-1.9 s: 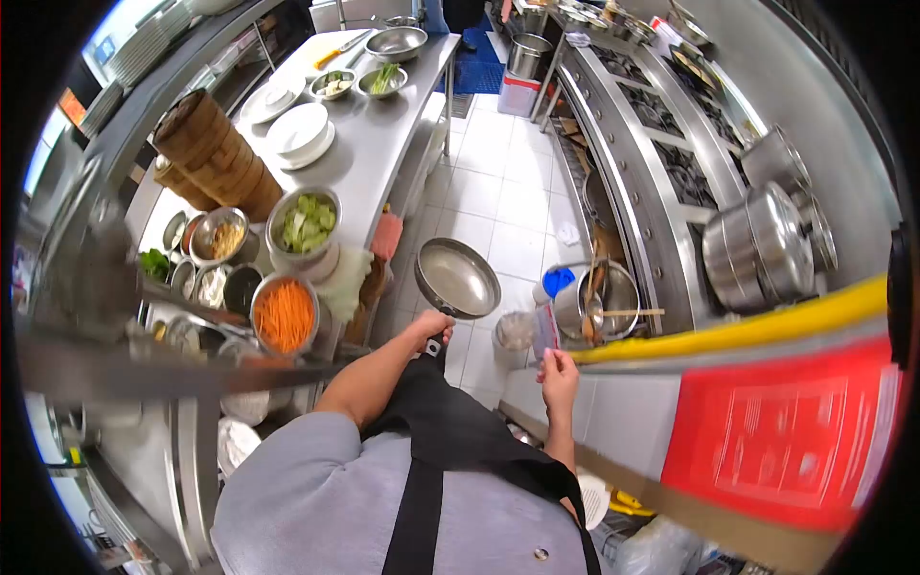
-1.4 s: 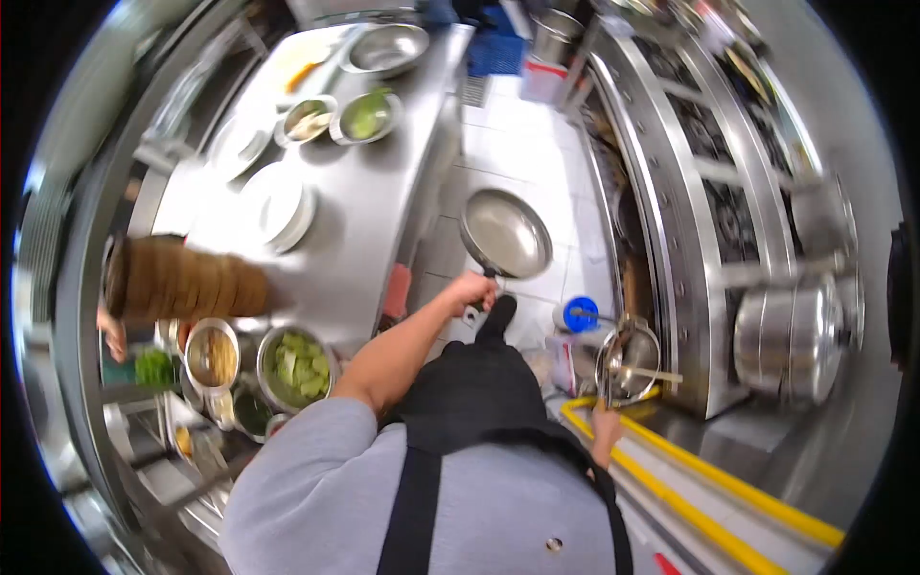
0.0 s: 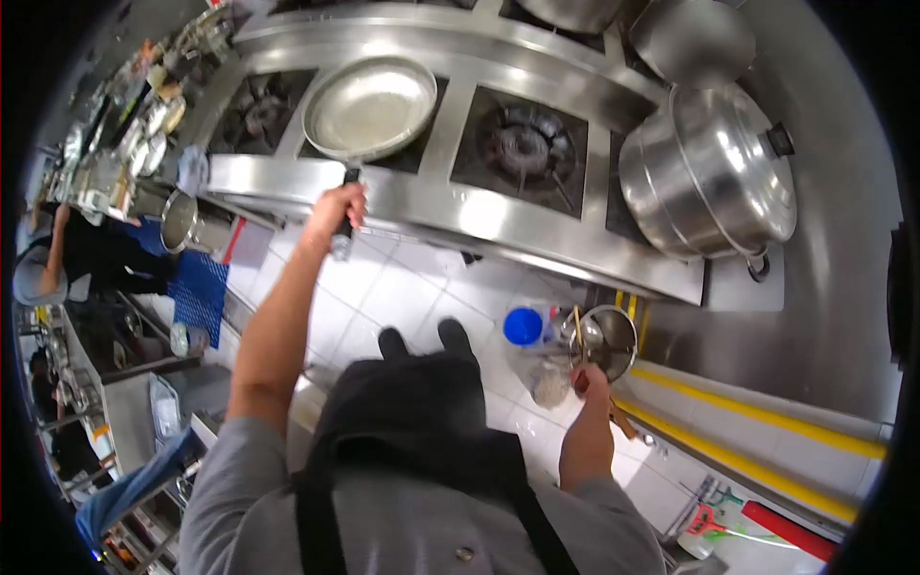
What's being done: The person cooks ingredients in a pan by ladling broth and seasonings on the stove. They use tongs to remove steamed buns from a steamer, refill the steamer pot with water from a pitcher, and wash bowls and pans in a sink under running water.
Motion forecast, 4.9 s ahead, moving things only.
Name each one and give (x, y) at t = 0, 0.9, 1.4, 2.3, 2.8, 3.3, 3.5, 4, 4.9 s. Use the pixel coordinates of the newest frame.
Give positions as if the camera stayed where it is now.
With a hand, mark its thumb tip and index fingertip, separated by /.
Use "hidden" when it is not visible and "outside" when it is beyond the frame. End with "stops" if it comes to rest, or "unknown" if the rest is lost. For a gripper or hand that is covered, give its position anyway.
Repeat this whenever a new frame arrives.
steel frying pan with black handle: (369, 112) (351, 87) stops
long steel ladle with wooden handle: (584, 355) (563, 272) (248, 179) (238, 125) stops
left hand: (363, 186)/(354, 208) (353, 359)/(370, 369) (287, 365)/(295, 364) (204, 329)/(214, 335) (194, 322)/(198, 326) (173, 305)/(179, 308) (169, 304)/(175, 306) (175, 304)/(181, 306) (191, 292)/(191, 289)
right hand: (576, 370)/(576, 374) (549, 365)/(557, 363) (240, 259)/(243, 259) (166, 8)/(167, 22) outside outside outside (207, 6)/(216, 0) (256, 8)/(265, 6)

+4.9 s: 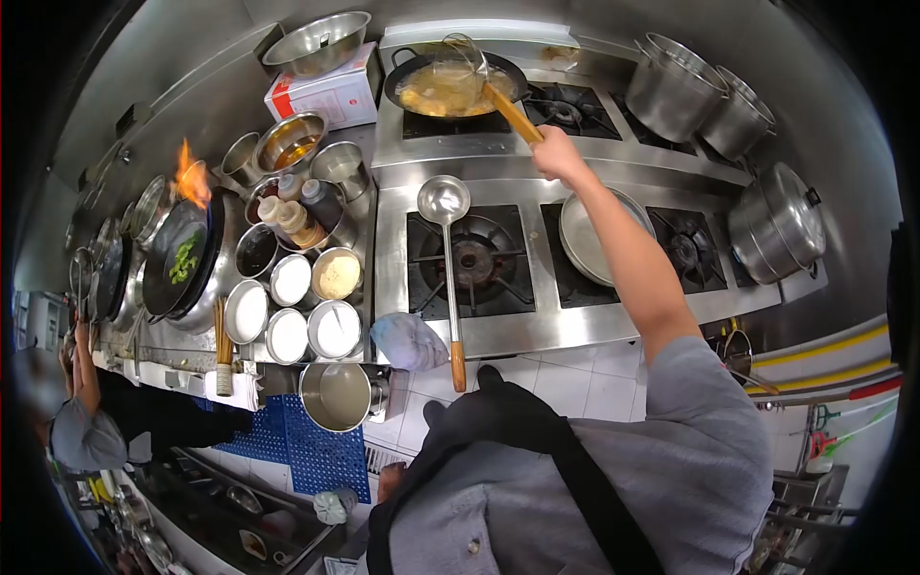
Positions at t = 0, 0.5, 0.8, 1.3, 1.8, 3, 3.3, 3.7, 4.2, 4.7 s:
wire skimmer with wooden handle: (486, 86) (467, 84) (466, 79) (449, 76) (484, 89) (505, 95) (498, 90) (492, 66) (495, 76) (375, 4)
right hand: (534, 145)/(532, 142) (509, 135)/(506, 133) (505, 131)/(502, 130) (510, 142)/(508, 133) (546, 159)/(541, 145) (526, 134)/(523, 135) (525, 133)/(523, 133) (528, 133)/(528, 123) (522, 133)/(520, 129) (392, 10)/(391, 8)

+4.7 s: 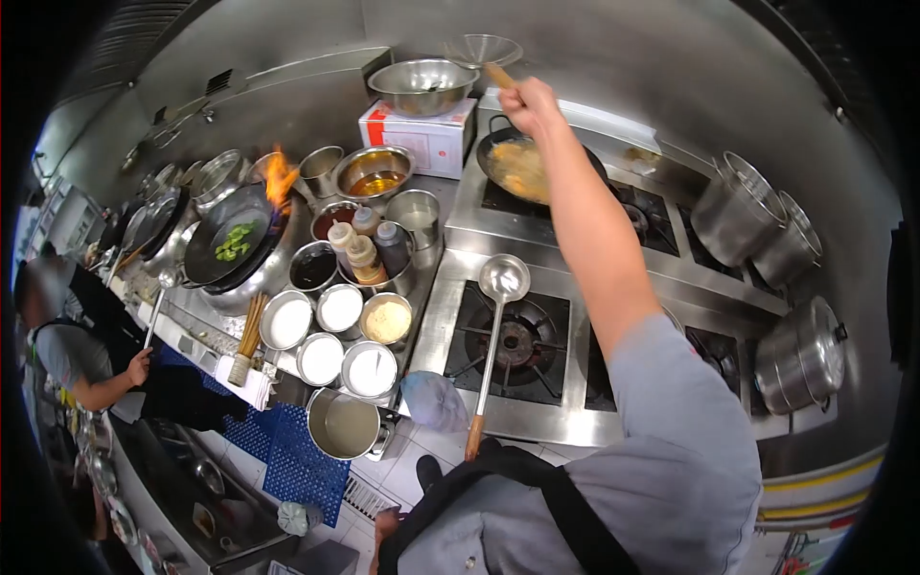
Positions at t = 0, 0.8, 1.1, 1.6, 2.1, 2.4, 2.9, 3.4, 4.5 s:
steel frying pan with black handle: (643, 348) (643, 348) (643, 348) (643, 348) (643, 348) (643, 348) (643, 348) (641, 350) (744, 272)
long steel ladle with wooden handle: (492, 352) (492, 352) (492, 352) (492, 352) (492, 352) (715, 382) (737, 529) (814, 306) (748, 185)
wire skimmer with wooden handle: (490, 66) (430, 89) stops
left hand: (408, 514)/(404, 506) (226, 311)/(230, 299) (434, 411)/(446, 405) (550, 535)/(558, 530) (600, 554)/(603, 544) outside/(629, 568) (681, 432)/(683, 446) (675, 427)/(666, 433) (798, 338)/(795, 342)
right hand: (511, 84)/(511, 82) (451, 356)/(443, 366) (493, 483)/(488, 493) outside (626, 571)/(619, 570) (684, 557)/(685, 549) (734, 536)/(734, 538) (831, 349)/(832, 335) (811, 232)/(809, 238)

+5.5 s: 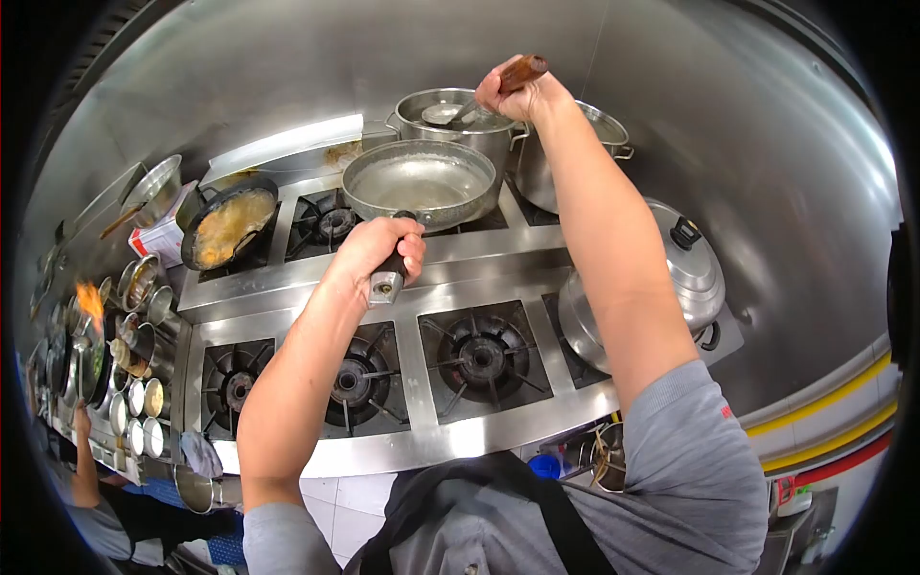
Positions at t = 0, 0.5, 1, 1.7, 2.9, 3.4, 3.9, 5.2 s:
long steel ladle with wooden handle: (477, 102) (501, 125) (519, 145) (471, 108) (518, 132) (481, 109) (486, 98) (475, 111)
left hand: (419, 223)/(410, 231) (402, 199)/(388, 206) (397, 205)/(391, 214) (400, 209)/(393, 216) (403, 213)/(396, 221) (410, 217)/(399, 223) (407, 219)/(401, 225) (408, 226)/(400, 228)
right hand: (501, 62)/(496, 74) (533, 109)/(527, 123) (552, 173)/(538, 150) (470, 89)/(475, 96) (552, 169)/(535, 135) (473, 94)/(478, 99) (509, 73)/(503, 84) (467, 104)/(471, 108)

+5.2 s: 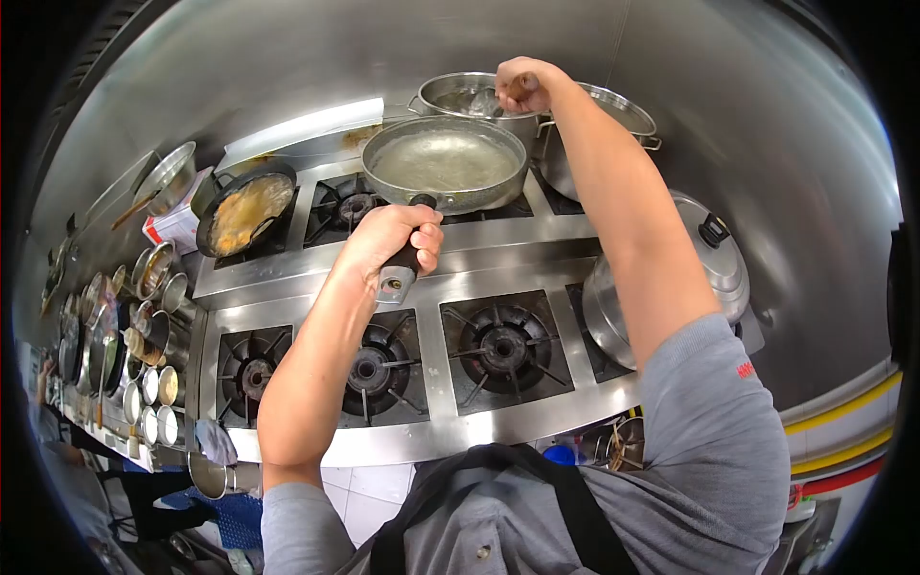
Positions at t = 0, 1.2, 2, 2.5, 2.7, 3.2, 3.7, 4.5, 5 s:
long steel ladle with wooden handle: (502, 96) (545, 177) (501, 96) (510, 87) (525, 80) (554, 192) (542, 102) (506, 91) (524, 68)
right hand: (496, 88)/(500, 92) (571, 189)/(558, 179) (496, 92)/(499, 91) (530, 55)/(526, 68) (554, 56)/(547, 67) (581, 205)/(577, 208) (550, 116)/(554, 123) (522, 48)/(522, 61) (544, 40)/(546, 51)

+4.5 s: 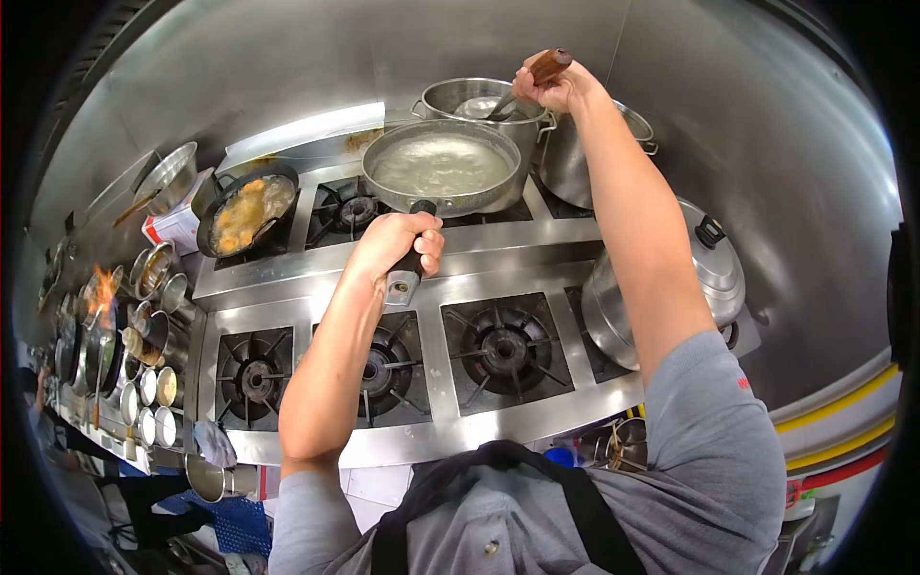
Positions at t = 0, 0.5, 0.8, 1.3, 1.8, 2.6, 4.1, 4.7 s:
steel frying pan with black handle: (440, 168) (442, 172) (430, 179) (378, 279) (350, 378) (362, 371) stops
long steel ladle with wooden handle: (512, 96) (531, 74) (534, 100) (467, 310) (427, 402) (472, 369) (487, 374) (487, 374)
left hand: (436, 221)/(430, 225) (435, 224)/(429, 228) (423, 246)/(414, 248) (373, 374)/(366, 380) (368, 471)/(361, 476) (346, 464)/(364, 463) (345, 482)/(373, 494) (348, 481)/(353, 489)
right hand: (527, 55)/(528, 68) (550, 48)/(551, 59) (566, 84)/(568, 98) (474, 369)/(467, 329) (442, 476)/(438, 430) (473, 423)/(481, 393) unknown

